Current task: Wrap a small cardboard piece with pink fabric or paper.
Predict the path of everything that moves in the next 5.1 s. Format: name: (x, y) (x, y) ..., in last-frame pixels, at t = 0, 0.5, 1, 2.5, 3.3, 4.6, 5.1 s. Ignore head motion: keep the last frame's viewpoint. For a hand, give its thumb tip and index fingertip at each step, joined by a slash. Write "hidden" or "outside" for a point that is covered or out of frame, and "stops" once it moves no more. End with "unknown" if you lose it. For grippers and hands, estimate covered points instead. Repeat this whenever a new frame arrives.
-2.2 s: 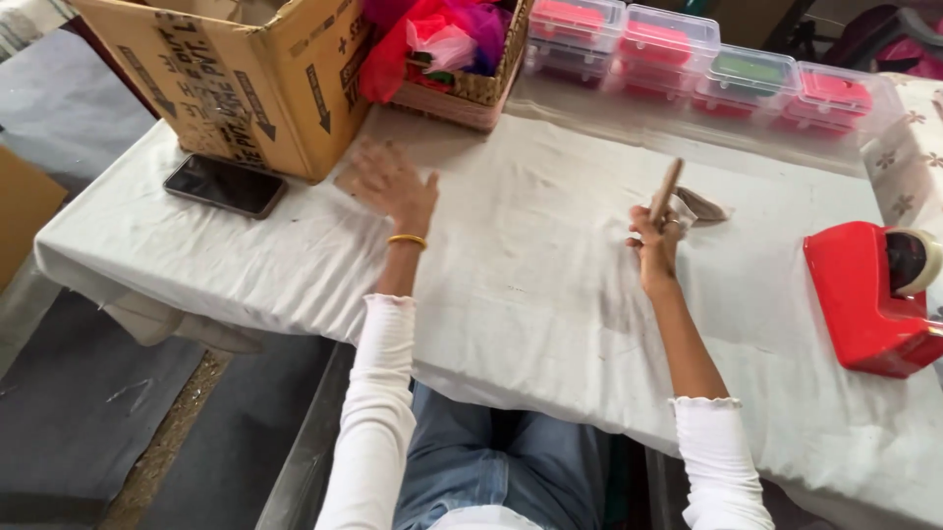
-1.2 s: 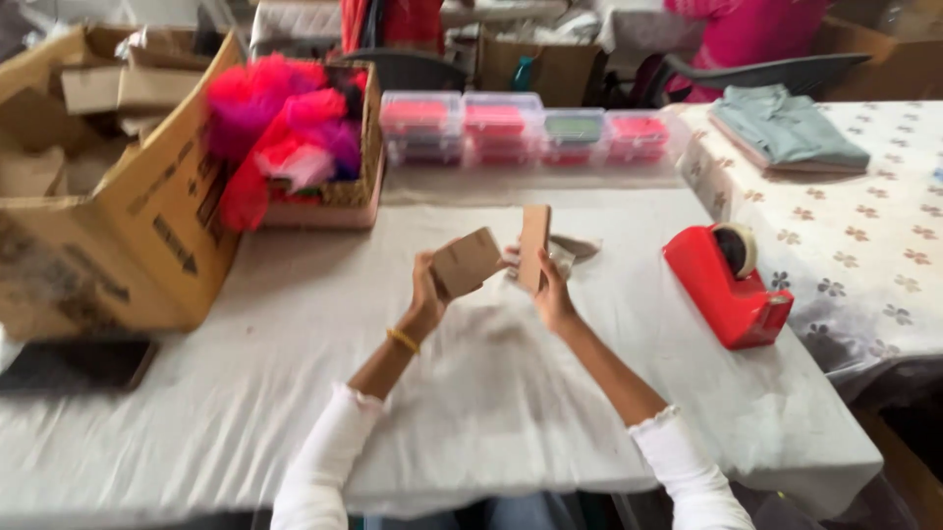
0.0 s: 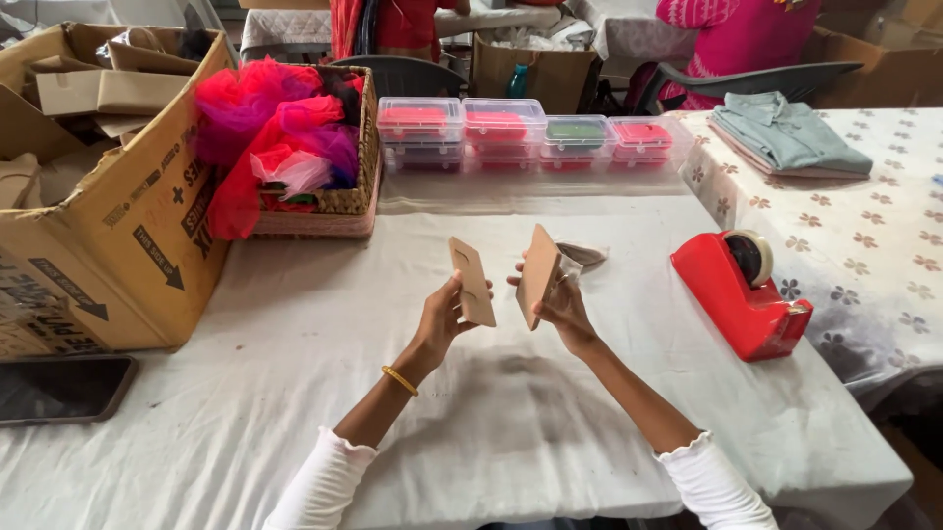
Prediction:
small brown cardboard piece: (538, 275) (499, 309) (504, 317) (476, 297) (477, 296) (520, 319) (520, 319)
small brown cardboard piece with slits: (471, 281) (486, 303) (495, 316) (468, 298) (468, 296) hidden hidden
sheer pink fabric sheet: (273, 88) (273, 88) (273, 88) (273, 88) (273, 88) (273, 88) (28, 153)
left hand: (458, 275)/(476, 273) (476, 288)/(493, 297) (494, 311)/(498, 305) (480, 303)/(459, 270) (485, 312)/(461, 274) (224, 164)/(215, 158) (121, 168)/(115, 163)
right hand: (533, 309)/(527, 254) (521, 309)/(496, 303) (512, 312)/(521, 299) (494, 317)/(498, 281) (485, 336)/(484, 294) unknown

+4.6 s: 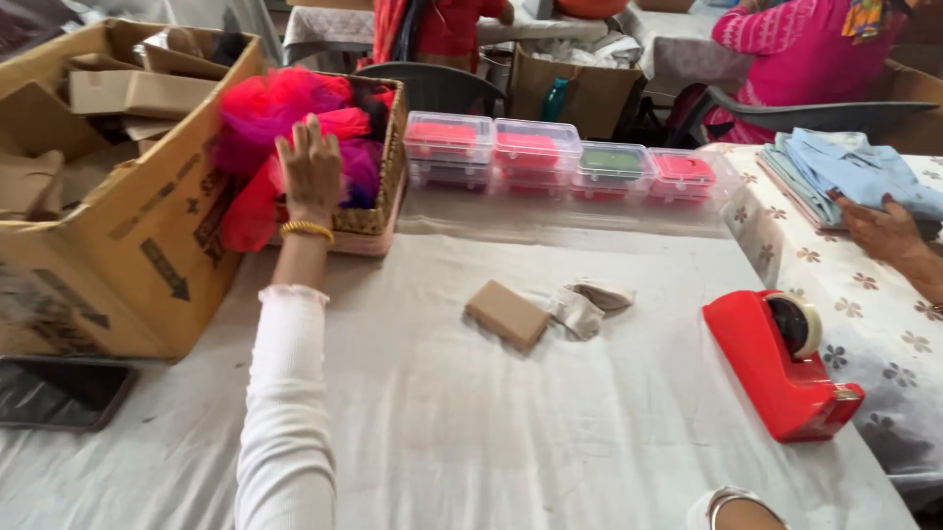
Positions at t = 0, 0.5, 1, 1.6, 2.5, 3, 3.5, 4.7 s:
small brown cardboard piece: (507, 315) (507, 315) (507, 315) (507, 315) (507, 315) (507, 315) (507, 315) (582, 404)
sheer pink fabric sheet: (295, 100) (177, 126) (294, 256) outside (563, 486) (552, 485) (553, 494) (553, 485)
left hand: (329, 151)/(322, 145) (239, 141)/(235, 136) unknown

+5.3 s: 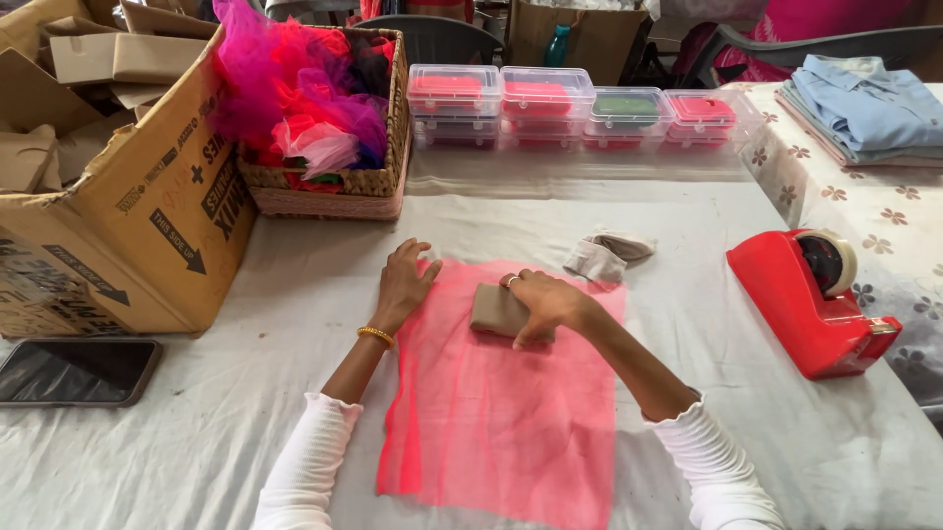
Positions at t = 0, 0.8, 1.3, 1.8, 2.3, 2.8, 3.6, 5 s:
small brown cardboard piece: (510, 312) (514, 316) (514, 316) (514, 316) (514, 316) (515, 316) (508, 323) (498, 276)
sheer pink fabric sheet: (501, 392) (501, 389) (502, 395) (501, 398) (503, 383) (488, 375) (497, 382) (487, 345)
left hand: (439, 264)/(426, 246) (441, 256)/(435, 252) (415, 276)/(417, 262) (410, 265)/(397, 275) (399, 284)/(387, 276) (508, 353)/(513, 316) (510, 318)/(509, 296) (535, 353)/(527, 323)
right hand: (519, 350)/(503, 284) (562, 282)/(560, 270) (556, 312)/(561, 305) (535, 416)/(532, 365) (531, 445)/(526, 423) (538, 288)/(544, 271) (532, 340)/(528, 314) (504, 268)/(502, 245)

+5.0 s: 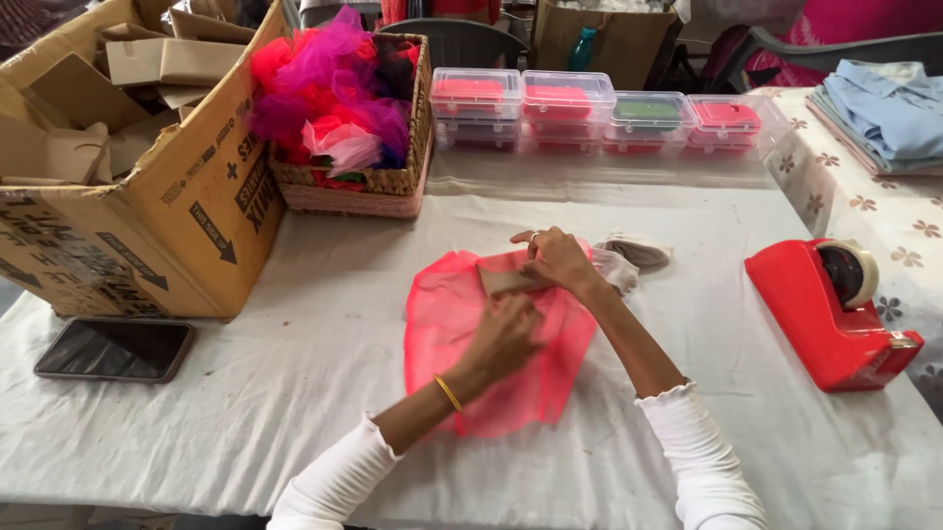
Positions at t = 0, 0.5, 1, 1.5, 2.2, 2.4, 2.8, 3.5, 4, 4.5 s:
sheer pink fabric sheet: (498, 342) (503, 332) (508, 346) (508, 340) (507, 340) (506, 343) (507, 347) (504, 339) (505, 340) (512, 326)
left hand: (545, 351)/(538, 321) (585, 381)/(593, 374) (466, 260)/(445, 233) (434, 258)/(426, 244) (502, 236)/(490, 235) (496, 263)/(487, 258) (494, 267)/(489, 260) (492, 261)/(486, 245) (498, 276)/(487, 250) (486, 270)/(485, 238)
right hand: (519, 266)/(517, 244) (509, 266)/(516, 247) (513, 269)/(509, 244) (514, 269)/(513, 260) (514, 274)/(518, 248) (512, 275)/(518, 247) (519, 292)/(509, 247) (518, 292)/(513, 235) (520, 282)/(516, 227) (528, 265)/(525, 236)

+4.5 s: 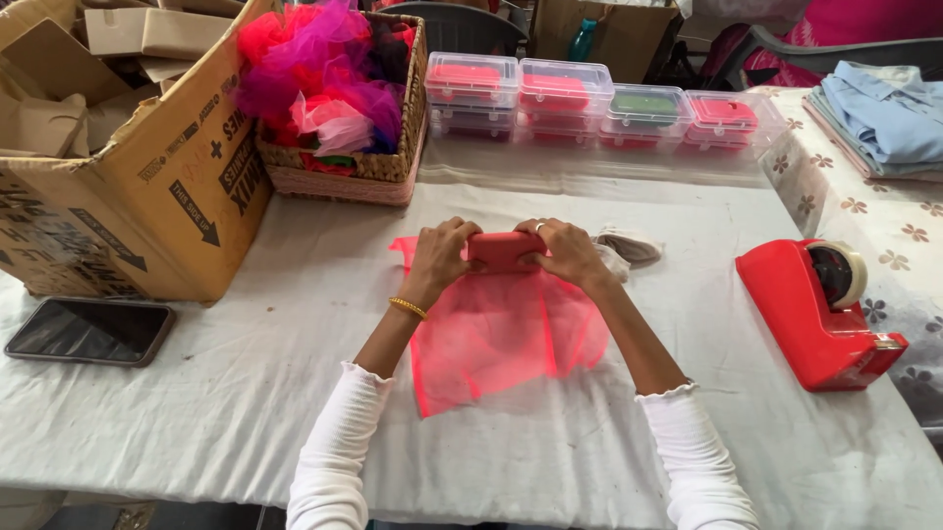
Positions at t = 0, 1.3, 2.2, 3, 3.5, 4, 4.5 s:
small brown cardboard piece: (505, 252) (507, 285) (507, 284) stops
left hand: (477, 263)/(477, 231) (561, 353)/(569, 329) (412, 246)/(397, 227) (497, 306)/(476, 251) (496, 301)/(483, 242) (439, 276)/(440, 228) (430, 247)/(446, 232)
right hand: (520, 260)/(519, 231) (522, 314)/(518, 270) (515, 312)/(516, 258) (524, 309)/(518, 246) (522, 282)/(526, 236) (520, 287)/(522, 250) (519, 288)/(523, 260)

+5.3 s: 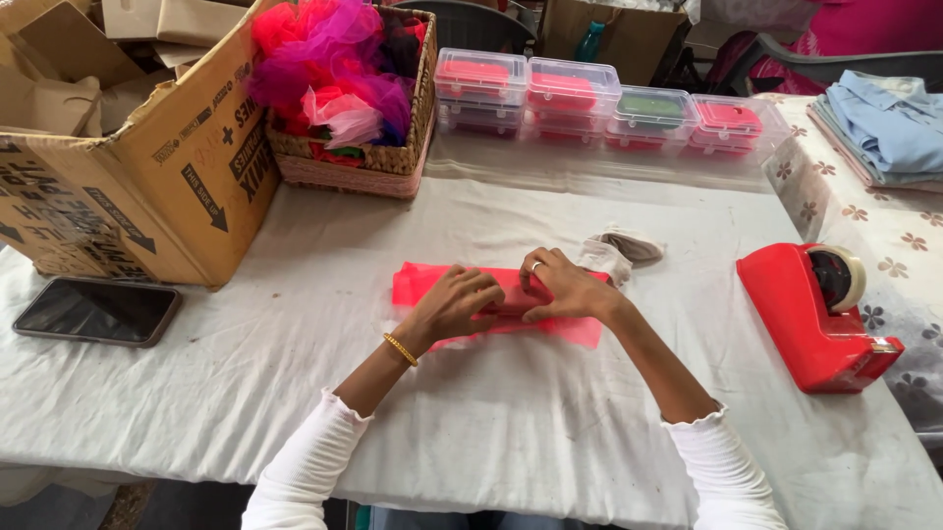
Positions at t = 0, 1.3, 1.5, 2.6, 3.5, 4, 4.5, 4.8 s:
left hand: (492, 315)/(494, 302) (446, 266)/(435, 264) (464, 261)/(460, 244) (502, 313)/(503, 270) (503, 308)/(480, 276) (508, 315)/(479, 286) (506, 314)/(470, 276) (494, 310)/(452, 276)
right hand: (524, 321)/(528, 287) (606, 301)/(616, 284) (571, 254)/(581, 237) (519, 329)/(516, 270) (537, 319)/(541, 289) (552, 319)/(556, 287) (569, 301)/(578, 283) (550, 289)/(551, 276)

